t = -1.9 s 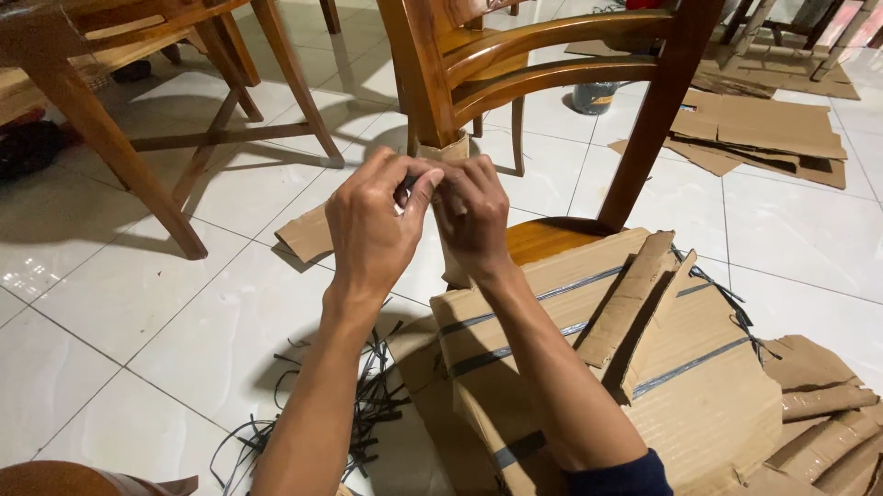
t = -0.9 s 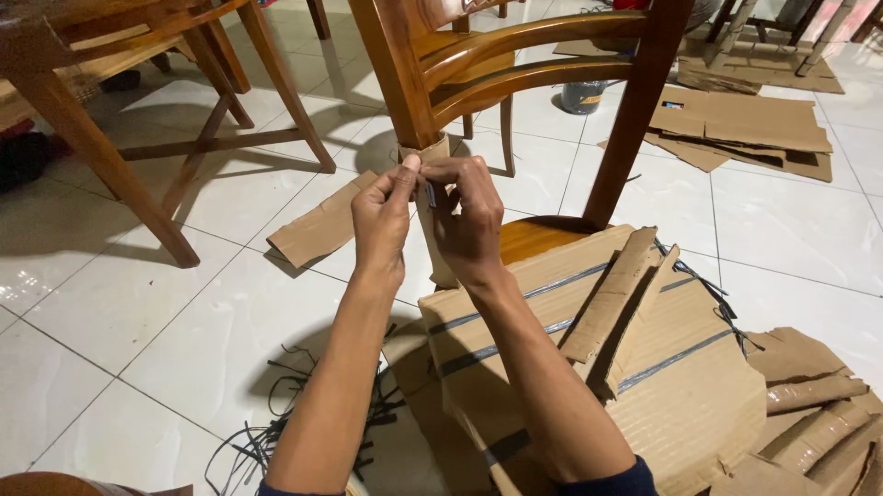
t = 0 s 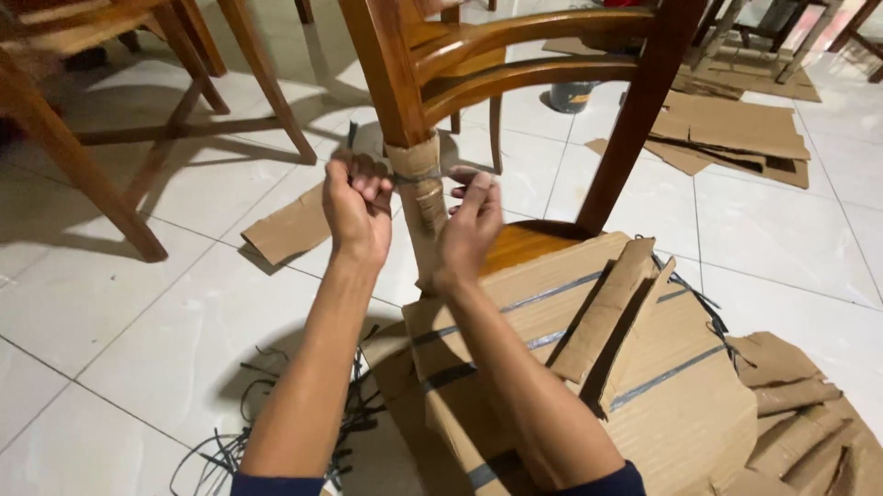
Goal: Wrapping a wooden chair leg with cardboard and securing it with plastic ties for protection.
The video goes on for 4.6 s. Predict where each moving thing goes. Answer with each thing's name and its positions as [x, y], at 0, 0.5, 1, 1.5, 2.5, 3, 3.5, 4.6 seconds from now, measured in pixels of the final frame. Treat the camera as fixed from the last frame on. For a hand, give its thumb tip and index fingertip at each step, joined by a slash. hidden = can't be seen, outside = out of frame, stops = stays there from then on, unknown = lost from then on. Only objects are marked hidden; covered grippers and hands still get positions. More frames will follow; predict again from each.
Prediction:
dark grey plastic tie: [411, 176] [415, 175] [423, 174] [426, 172] [429, 169] [428, 173] stops
left hand: [346, 144]/[345, 172] [351, 154]/[349, 176] [436, 188]/[440, 191] [408, 178]/[416, 166] [427, 179]/[421, 177] [425, 178]/[420, 177] [415, 174]/[397, 162] [426, 191]/[417, 183]
right hand: [473, 170]/[452, 166] [438, 170]/[436, 170] [414, 190]/[412, 188] [425, 169]/[426, 181] [434, 164]/[440, 170] [438, 185]/[435, 174] [428, 184]/[430, 186] [432, 176]/[430, 184]

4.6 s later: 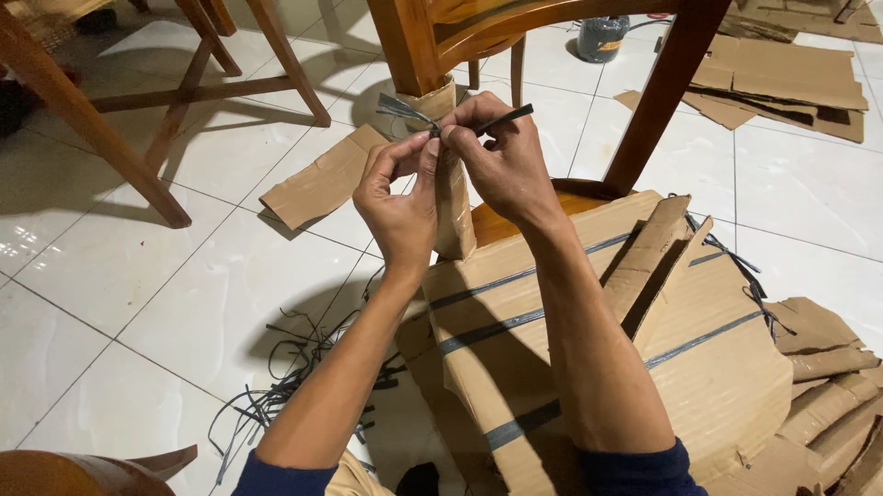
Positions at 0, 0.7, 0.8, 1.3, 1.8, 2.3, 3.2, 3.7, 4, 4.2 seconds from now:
dark grey plastic tie: [437, 130] [437, 117] [443, 121] [457, 126] [451, 126] [445, 133] hidden hidden hidden hidden
left hand: [442, 149]/[432, 141] [441, 153]/[433, 150] [433, 155]/[431, 153] [443, 155]/[428, 150] [426, 155]/[417, 161] [412, 151]/[400, 159] [358, 310]/[356, 306] [382, 311]/[379, 315] [373, 327]/[366, 332] [357, 318]/[360, 322]
right hand: [448, 132]/[447, 141] [433, 130]/[438, 130] [438, 123]/[441, 122] [477, 107]/[478, 120] [478, 103]/[481, 124] [486, 103]/[482, 117] [395, 306]/[395, 304] [383, 302]/[388, 298] [373, 286]/[382, 284] [377, 279]/[387, 280]

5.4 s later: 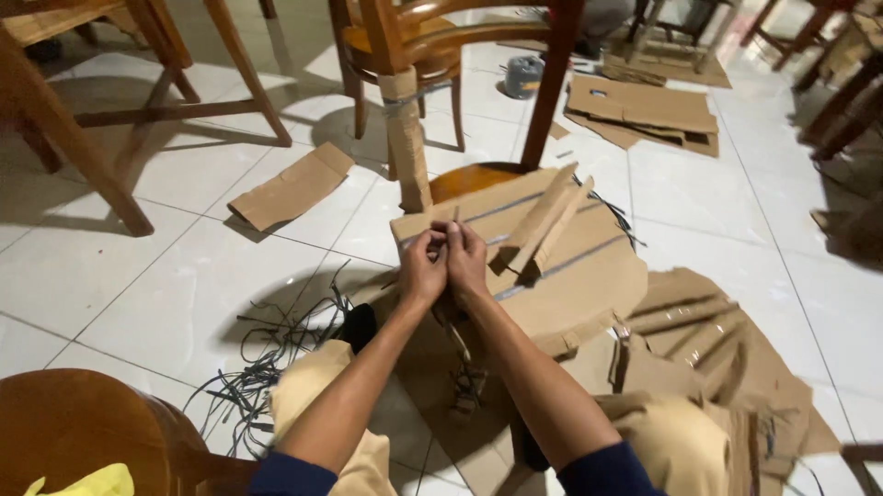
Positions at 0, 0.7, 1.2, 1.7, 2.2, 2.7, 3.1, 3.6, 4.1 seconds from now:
dark grey plastic tie: [447, 231] [455, 164] [438, 201] [445, 202] [446, 201] [449, 202] [399, 131] [416, 153] [417, 155]
left hand: [446, 250]/[444, 241] [454, 165]/[427, 156] [454, 172]/[432, 156] [432, 181]/[429, 137] [404, 138]/[413, 134] [405, 137]/[413, 128] [409, 142]/[412, 138] [408, 170]/[407, 168] [418, 159]/[411, 153]
right hand: [454, 224]/[438, 221] [457, 182]/[455, 183] [429, 125]/[429, 134] [429, 157]/[427, 127] [432, 154]/[428, 133] [452, 136]/[441, 131] [459, 138]/[452, 131] [466, 139]/[448, 135] [455, 143]/[447, 136]

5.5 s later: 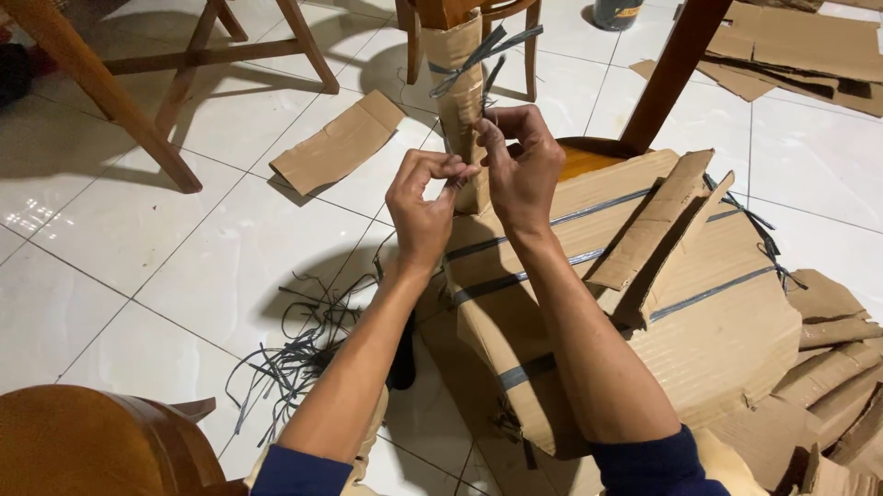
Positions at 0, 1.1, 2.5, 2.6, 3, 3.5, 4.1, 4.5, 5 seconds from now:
dark grey plastic tie: [479, 138] [457, 135] [464, 116] [462, 119] [461, 117] [459, 115] [458, 116] [466, 126] [473, 111]
left hand: [471, 165]/[460, 169] [445, 132]/[447, 138] [406, 111]/[402, 111] [401, 110]/[396, 112] [403, 115]/[399, 112] [404, 117]/[403, 115] [413, 117]/[407, 118] [473, 140]/[465, 134] [468, 126]/[472, 107]
right hand: [484, 118]/[486, 116] [465, 150]/[459, 140] [491, 115]/[491, 123] [495, 113]/[494, 122] [507, 118]/[492, 119] [474, 117]/[475, 114] [471, 127]/[472, 112] [464, 125]/[464, 116] [472, 124]/[465, 112]

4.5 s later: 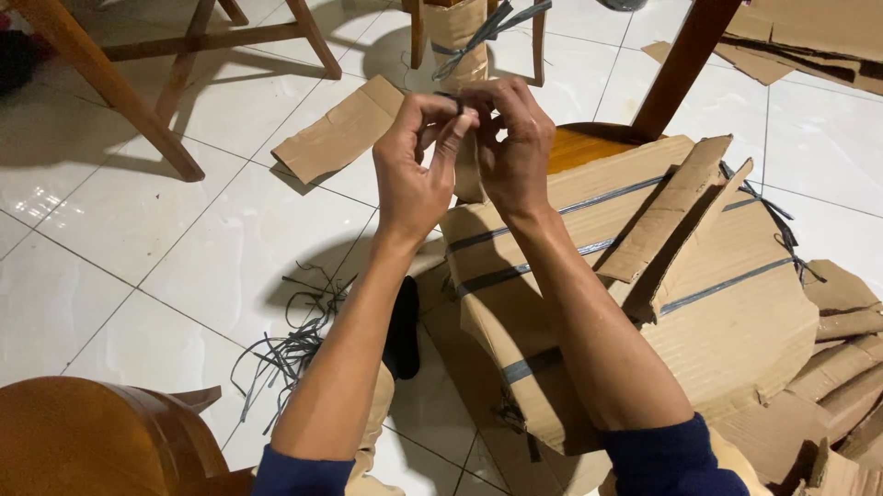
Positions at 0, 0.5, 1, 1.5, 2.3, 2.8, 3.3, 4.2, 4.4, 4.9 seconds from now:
dark grey plastic tie: [462, 106] [470, 90] [468, 88] [460, 100] stops
left hand: [470, 121]/[462, 115] [464, 106]/[469, 85] [449, 110]/[453, 90] [446, 110]/[449, 101] [443, 111]/[446, 96] [418, 89]/[404, 82] [462, 115]/[456, 111] [461, 114]/[454, 113] stops
right hand: [460, 104]/[461, 95] [469, 104]/[462, 91] [472, 91]/[473, 95] [460, 96]/[472, 85] [457, 115]/[456, 99] [468, 109]/[467, 110] [469, 109]/[470, 107] [454, 91]/[461, 93] [468, 87]/[474, 90] [460, 91]/[466, 92]

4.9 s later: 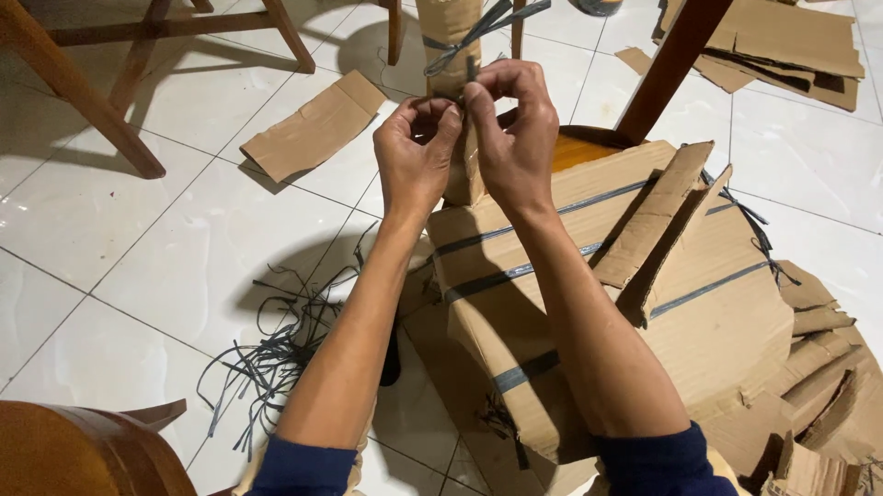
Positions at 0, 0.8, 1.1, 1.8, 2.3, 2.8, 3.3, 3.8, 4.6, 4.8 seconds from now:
dark grey plastic tie: hidden hidden hidden hidden [351, 275] [351, 197] [567, 173] [486, 165] [429, 148] [434, 154]
left hand: [464, 112]/[454, 116] [389, 121]/[394, 121] [342, 226]/[339, 232] [384, 280]/[377, 287] [368, 277]/[359, 284] [353, 187]/[355, 173] [463, 152]/[418, 132] [484, 165]/[453, 138] [433, 142]/[436, 133] [435, 150]/[436, 140]
right hand: [466, 90]/[473, 91] [473, 150]/[464, 151] [481, 146]/[475, 145] [465, 136]/[461, 137] [460, 127]/[452, 130] [504, 156]/[498, 155] [562, 179]/[546, 172] [499, 150]/[474, 123] [493, 147]/[483, 131] [494, 136]/[491, 131]

